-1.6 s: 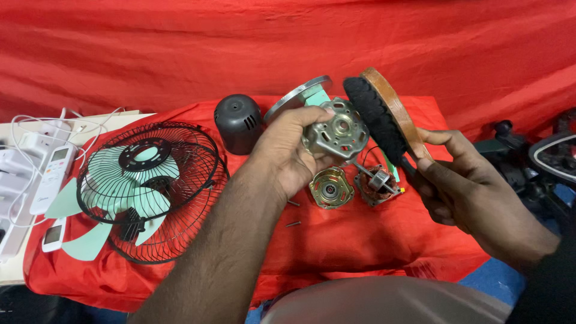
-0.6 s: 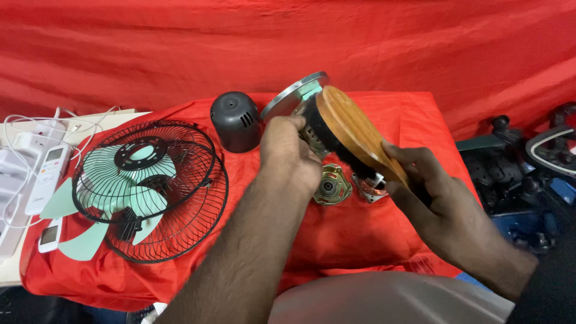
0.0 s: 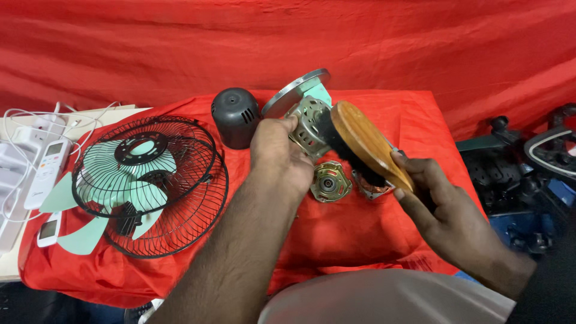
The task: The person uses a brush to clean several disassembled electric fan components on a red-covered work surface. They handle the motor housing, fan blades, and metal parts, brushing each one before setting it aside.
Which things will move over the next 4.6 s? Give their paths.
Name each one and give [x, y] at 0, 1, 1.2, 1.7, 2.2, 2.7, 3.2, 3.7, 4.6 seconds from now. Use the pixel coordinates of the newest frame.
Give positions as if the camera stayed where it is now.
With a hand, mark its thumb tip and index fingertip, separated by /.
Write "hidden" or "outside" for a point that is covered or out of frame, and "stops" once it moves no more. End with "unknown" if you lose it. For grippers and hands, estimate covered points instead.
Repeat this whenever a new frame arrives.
wooden brush with black bristles: [371, 151] [374, 151] [374, 119] [401, 121] [367, 149] [385, 119] [399, 102] [380, 92] [402, 97]
deep perforated metal motor cap: [311, 127] [310, 127] [345, 147] [350, 143] [312, 134] [337, 129] [355, 125] [355, 143] [342, 101]
left hand: [291, 121]/[298, 107] [290, 108]/[298, 101] [330, 127]/[335, 120] [333, 125]/[343, 117] [305, 122]/[303, 113] [331, 119]/[316, 101] [353, 120]/[329, 107] [347, 123]/[358, 130] [339, 95]/[340, 89]
right hand: [394, 188]/[392, 155] [402, 197]/[404, 159] [398, 165]/[400, 129] [418, 146]/[409, 133] [396, 188]/[388, 173] [406, 148]/[394, 138] [418, 131]/[409, 123] [415, 127]/[399, 107] [420, 141]/[414, 119]

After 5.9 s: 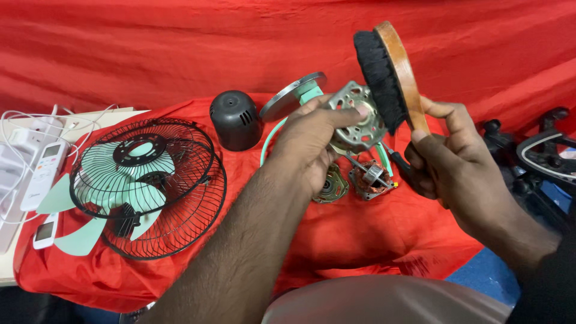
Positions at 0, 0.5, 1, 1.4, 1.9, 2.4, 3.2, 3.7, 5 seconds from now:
wooden brush with black bristles: [398, 92] [390, 92] [374, 113] [367, 142] [381, 99] [382, 97] [342, 116] [354, 111] [347, 155]
deep perforated metal motor cap: [356, 117] [356, 131] [332, 123] [307, 114] [339, 115] [343, 113] [323, 142] [344, 143] [308, 158]
left hand: [362, 111]/[352, 97] [354, 114]/[348, 114] [308, 93]/[324, 95] [283, 93]/[295, 87] [329, 104]/[335, 101] [338, 95]/[344, 98] [270, 93]/[318, 93] [293, 98]/[339, 105] [266, 111]/[317, 117]
right hand: [423, 139]/[418, 114] [408, 133]/[402, 113] [396, 159]/[399, 129] [397, 190]/[399, 151] [403, 135]/[396, 120] [401, 141]/[404, 119] [383, 172]/[381, 130] [386, 157]/[386, 124] [383, 205]/[379, 165]

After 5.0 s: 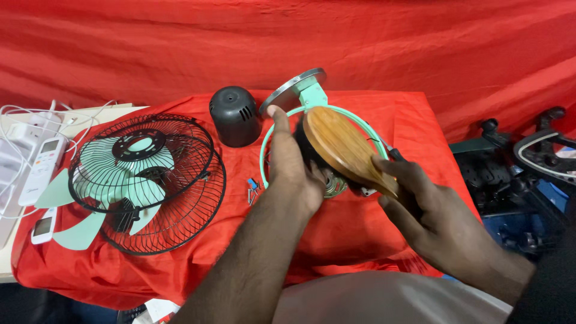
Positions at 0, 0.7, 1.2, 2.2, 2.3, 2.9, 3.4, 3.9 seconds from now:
wooden brush with black bristles: [349, 155] [373, 171] [394, 124] [402, 142] [388, 159] [433, 130] [455, 112] [461, 107]
deep perforated metal motor cap: [311, 157] [309, 142] [355, 139] [346, 119] [329, 113] [405, 141] [423, 120] [420, 118]
brass-coloured motor cap with bearing: [333, 185] [333, 185] [333, 185] [333, 185] [333, 185] [333, 185] [343, 169] [348, 159]
left hand: [269, 110]/[320, 117] [281, 114]/[295, 121] [362, 133]/[356, 129] [326, 104]/[337, 104] [317, 103]/[326, 101] [392, 178]/[405, 168] [362, 170]/[353, 153] [350, 172]/[341, 162]
right hand: [385, 206]/[382, 166] [404, 217]/[404, 178] [416, 159]/[407, 147] [418, 179]/[410, 164] [414, 202]/[402, 179] [420, 155]/[410, 162] [435, 130]/[436, 134] [430, 127]/[441, 134]

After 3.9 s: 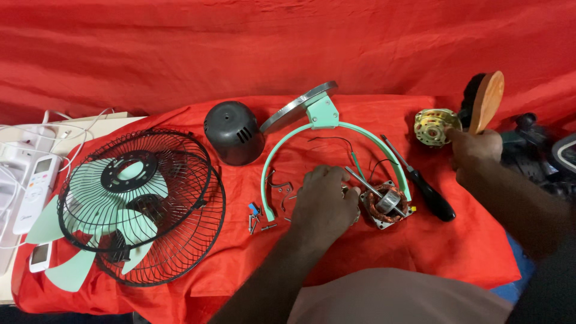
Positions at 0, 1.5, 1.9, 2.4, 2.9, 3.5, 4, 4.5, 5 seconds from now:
wooden brush with black bristles: [483, 108] [426, 140] [432, 106] [396, 160] [376, 177] [394, 191] [380, 196] [372, 187] [366, 191]
deep perforated metal motor cap: [436, 127] [433, 169] stops
brass-coloured motor cap with bearing: [351, 202] [370, 183] [373, 189] [327, 147] [327, 125] [326, 129] [321, 144] [314, 162] [312, 157]
left hand: [355, 193]/[346, 180] [354, 173]/[341, 166] [338, 136]/[389, 150] [311, 118]/[330, 113] [309, 107]/[325, 108] [324, 110]/[334, 114] [316, 121]/[331, 122] [305, 122]/[320, 128] [305, 123]/[318, 126]
right hand: [446, 129]/[458, 138] [418, 177]/[411, 184] [412, 170]/[423, 170] [429, 211]/[436, 169] [422, 217]/[410, 199] [434, 216]/[415, 218] [430, 229]/[412, 222] [411, 227]/[407, 208] [419, 227]/[402, 215]

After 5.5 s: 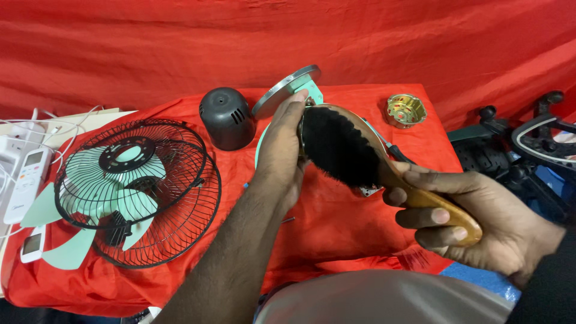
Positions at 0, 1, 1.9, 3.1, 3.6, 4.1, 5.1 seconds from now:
wooden brush with black bristles: [367, 162] [354, 169] [357, 163] [361, 164] [380, 151] [391, 150] [355, 151]
brass-coloured motor cap with bearing: [304, 128] [305, 128] [305, 133] [317, 123] [329, 104] [337, 101] [306, 117]
left hand: [300, 95]/[316, 100] [292, 103]/[308, 107] [293, 100]/[304, 112] [306, 104]/[313, 103] [325, 85]/[332, 87] [335, 82]/[332, 84] [296, 85]/[308, 94]
right hand: [416, 171]/[390, 174] [395, 197]/[381, 182] [407, 196]/[398, 184] [406, 199]/[396, 182] [428, 184]/[409, 174] [440, 175]/[413, 168] [400, 192]/[395, 175]

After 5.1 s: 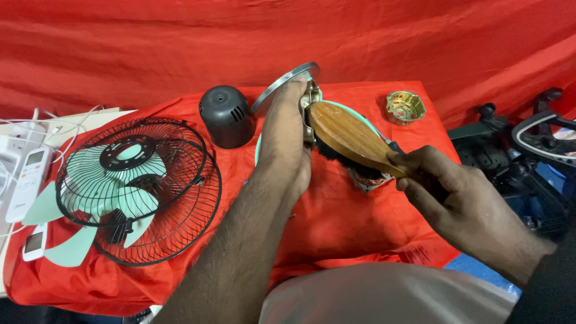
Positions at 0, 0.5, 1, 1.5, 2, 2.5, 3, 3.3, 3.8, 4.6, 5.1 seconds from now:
wooden brush with black bristles: [358, 146] [366, 151] [367, 156] [357, 158] [354, 156] [348, 156] [373, 147] [363, 159] [382, 159] [372, 158] [381, 155]
brass-coloured motor cap with bearing: [310, 112] [303, 121] [304, 117] [308, 121] [311, 123] [303, 110] [312, 99] [325, 116] [337, 100] [333, 112] [323, 105]
left hand: [299, 81]/[311, 89] [289, 86]/[306, 82] [296, 90]/[305, 78] [302, 100]/[304, 88] [302, 88]/[312, 98] [290, 75]/[308, 85] [309, 80]/[303, 74] [323, 92]/[322, 90] [333, 77]/[337, 84] [327, 78]/[335, 85] [321, 79]/[329, 88]
right hand: [403, 186]/[398, 169] [421, 169]/[397, 167] [424, 169]/[399, 168] [416, 184]/[399, 178] [392, 188]/[384, 175] [401, 190]/[389, 182] [430, 169]/[405, 173] [404, 194]/[394, 177] [430, 182]/[403, 176] [413, 192]/[400, 173] [437, 178]/[412, 177]

